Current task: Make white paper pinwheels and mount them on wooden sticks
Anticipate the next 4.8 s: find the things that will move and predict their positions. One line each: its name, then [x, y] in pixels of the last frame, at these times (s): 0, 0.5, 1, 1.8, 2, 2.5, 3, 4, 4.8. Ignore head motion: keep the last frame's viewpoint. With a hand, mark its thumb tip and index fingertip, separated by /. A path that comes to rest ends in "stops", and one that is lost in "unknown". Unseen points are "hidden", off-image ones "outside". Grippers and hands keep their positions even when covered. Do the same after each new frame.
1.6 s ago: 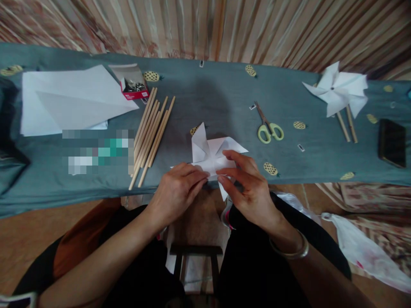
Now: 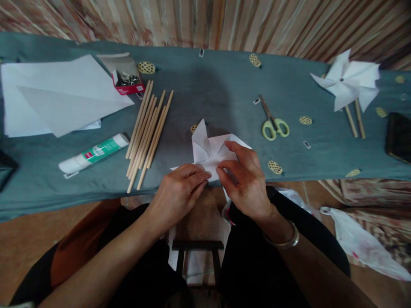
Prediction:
white paper pinwheel: [211, 158] [212, 158] [211, 157] [212, 152] [210, 156] [208, 154] [209, 156] [215, 159] [213, 142]
left hand: [206, 180]/[212, 177] [206, 179]/[212, 176] [206, 180]/[212, 176] [203, 184]/[210, 179] [202, 183]/[209, 180] [201, 183]/[209, 179] [200, 183]/[208, 180] [188, 177]/[192, 160] [192, 165]/[187, 135]
right hand: [222, 169]/[217, 169] [223, 172]/[213, 165] [218, 168]/[210, 163] [231, 162]/[214, 156] [221, 167]/[211, 160] [215, 169]/[204, 158] [217, 165]/[206, 159] [241, 154]/[246, 136] [238, 140]/[230, 124]

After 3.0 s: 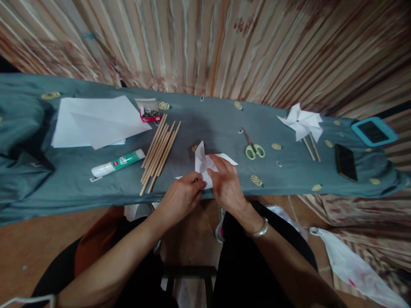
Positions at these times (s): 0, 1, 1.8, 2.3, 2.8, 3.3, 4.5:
white paper pinwheel: [207, 169] [211, 170] [211, 157] [209, 157] [210, 154] [207, 155] [206, 153]
left hand: [200, 190]/[206, 188] [192, 182]/[195, 170] [195, 173]/[192, 152] [196, 158]/[190, 137] [196, 151]/[188, 131] [193, 153]/[186, 133] [195, 150]/[189, 134]
right hand: [213, 176]/[204, 171] [230, 167]/[234, 155] [228, 157]/[222, 146] [211, 169]/[212, 156] [220, 161]/[214, 155] [205, 169]/[206, 158] [205, 167]/[205, 157]

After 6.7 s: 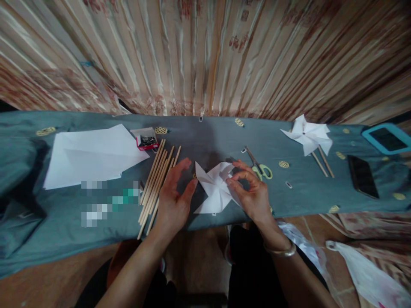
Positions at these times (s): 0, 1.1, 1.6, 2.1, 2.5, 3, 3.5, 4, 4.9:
left hand: [195, 180]/[188, 163] [196, 183]/[192, 166] [200, 185]/[198, 167] [203, 187]/[202, 169] [203, 187]/[201, 169] [206, 187]/[204, 168] [203, 185]/[201, 167] [202, 190]/[200, 168] [156, 182]/[132, 157]
right hand: [229, 180]/[231, 183] [233, 186]/[224, 179] [220, 200]/[215, 185] [227, 196]/[217, 186] [211, 204]/[210, 190] [234, 192]/[221, 186] [219, 201]/[216, 190] [225, 185]/[223, 185] [143, 142]/[142, 142]

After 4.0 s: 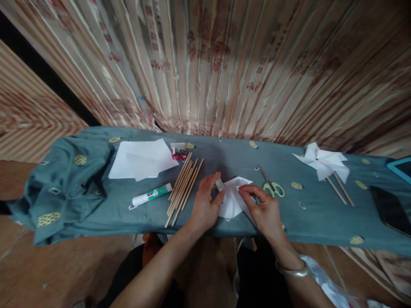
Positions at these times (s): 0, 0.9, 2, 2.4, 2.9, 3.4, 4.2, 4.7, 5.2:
white paper pinwheel: [231, 193] [233, 196] [233, 196] [233, 196] [233, 196] [233, 196] [235, 198] [238, 199] [234, 202]
metal thumbtack: hidden hidden [185, 148] [205, 186] [230, 203] [239, 220] hidden hidden [245, 216]
left hand: [222, 193]/[221, 175] [190, 180]/[174, 160] [184, 175]/[176, 161] [207, 191]/[206, 185] [232, 209]/[228, 206] [243, 226]/[241, 220] [227, 200]/[217, 189] [240, 213]/[231, 200] [235, 209]/[232, 201]
right hand: [241, 192]/[239, 192] [178, 152]/[177, 152] [186, 148]/[184, 152] [206, 185]/[206, 191] [233, 205]/[229, 202] [240, 222]/[236, 220] [244, 197]/[244, 197] [252, 206]/[251, 204] [247, 216]/[246, 217]

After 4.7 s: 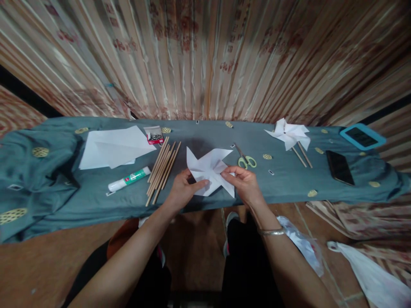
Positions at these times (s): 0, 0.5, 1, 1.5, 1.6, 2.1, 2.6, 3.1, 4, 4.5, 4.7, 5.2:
white paper pinwheel: [211, 172] [208, 176] [211, 181] stops
left hand: [211, 182]/[205, 174] [207, 180]/[206, 175] [210, 184]/[211, 179] [210, 185]/[210, 179] [210, 185]/[210, 180] [209, 185]/[210, 180] [209, 186]/[209, 181] stops
right hand: [221, 174]/[222, 174] [217, 183]/[217, 185] [217, 185]/[214, 186] [216, 185]/[214, 186] stops

